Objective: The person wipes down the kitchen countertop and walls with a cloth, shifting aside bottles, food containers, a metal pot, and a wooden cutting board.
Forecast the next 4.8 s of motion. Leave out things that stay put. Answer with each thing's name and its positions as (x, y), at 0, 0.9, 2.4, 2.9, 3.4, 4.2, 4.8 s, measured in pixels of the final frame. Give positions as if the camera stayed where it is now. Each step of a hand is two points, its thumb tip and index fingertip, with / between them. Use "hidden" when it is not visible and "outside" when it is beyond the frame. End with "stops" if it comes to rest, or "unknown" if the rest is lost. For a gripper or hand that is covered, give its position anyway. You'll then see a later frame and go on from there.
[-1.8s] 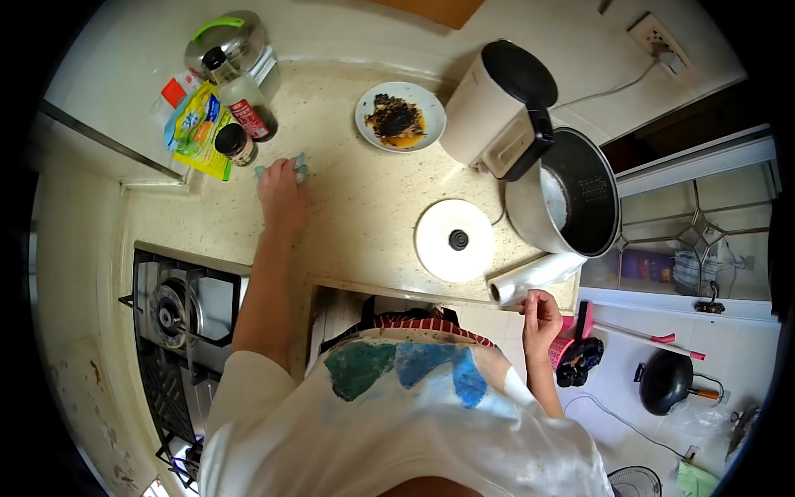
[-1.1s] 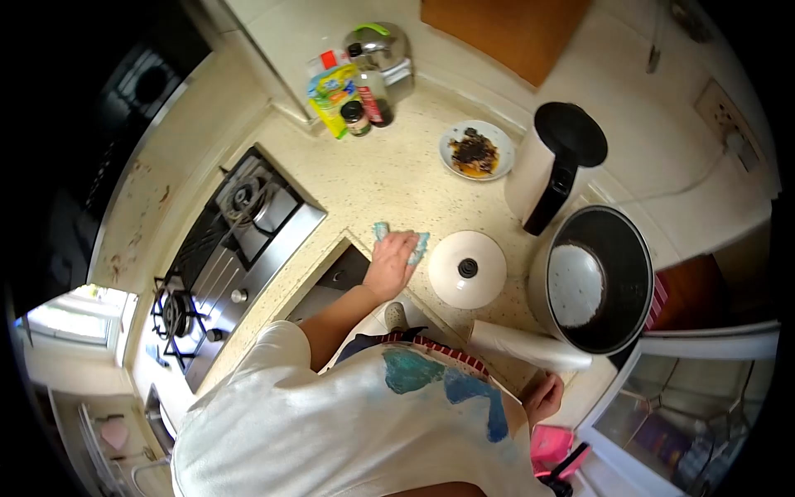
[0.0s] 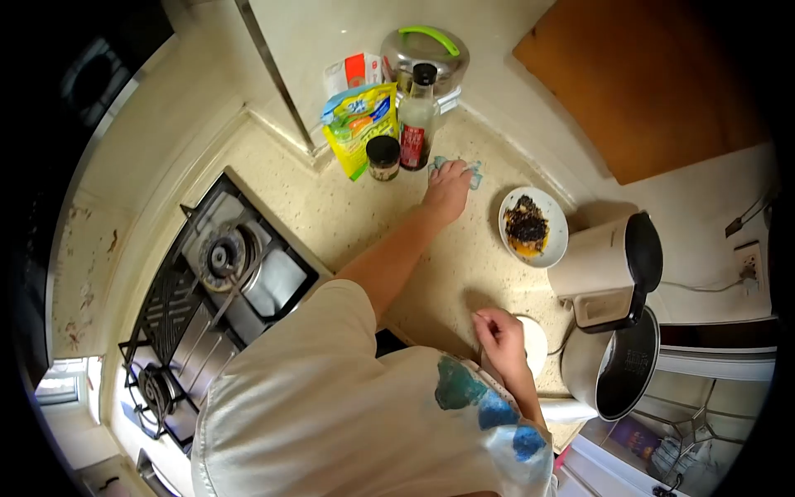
light blue cleaning cloth: (457, 170) (484, 166) (509, 89) (508, 96) (491, 107) (493, 65) (503, 99)
left hand: (462, 191)/(473, 179) (491, 173)/(496, 164) (516, 105)/(519, 97) (515, 112)/(516, 102) (498, 115)/(493, 102) (505, 83)/(493, 68) (512, 114)/(512, 99)
right hand: (477, 320)/(480, 317) (463, 269)/(469, 267) (462, 267)/(468, 267) (462, 270)/(466, 269) stops

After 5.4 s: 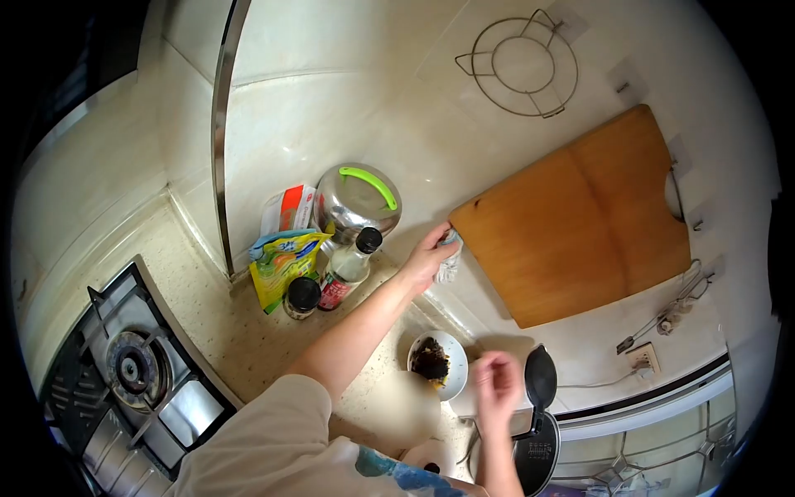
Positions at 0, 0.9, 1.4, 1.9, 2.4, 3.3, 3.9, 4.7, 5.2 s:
light blue cleaning cloth: (448, 258) (443, 282) (431, 335) (497, 145) (593, 149) (602, 199) (632, 229) (626, 138) (593, 134)
wooden cutting board: (574, 221) (598, 229) (599, 299) (600, 393) (574, 368) (588, 392) (587, 406) (593, 404) (575, 394)
left hand: (455, 244)/(454, 223) (448, 239)/(449, 244) (435, 291)/(442, 294) (507, 164)/(480, 141) (582, 177)/(603, 160) (596, 217)/(615, 215) (621, 252)/(634, 253) (617, 165)/(639, 160) (587, 159)/(606, 151)
right hand: (478, 365)/(484, 356) (598, 303)/(591, 293) (597, 384)/(605, 363) (604, 465)/(603, 445) (595, 453)/(579, 437) (575, 473)/(584, 458) (578, 486)/(576, 469) (591, 471)/(586, 452) (580, 467)/(576, 447)

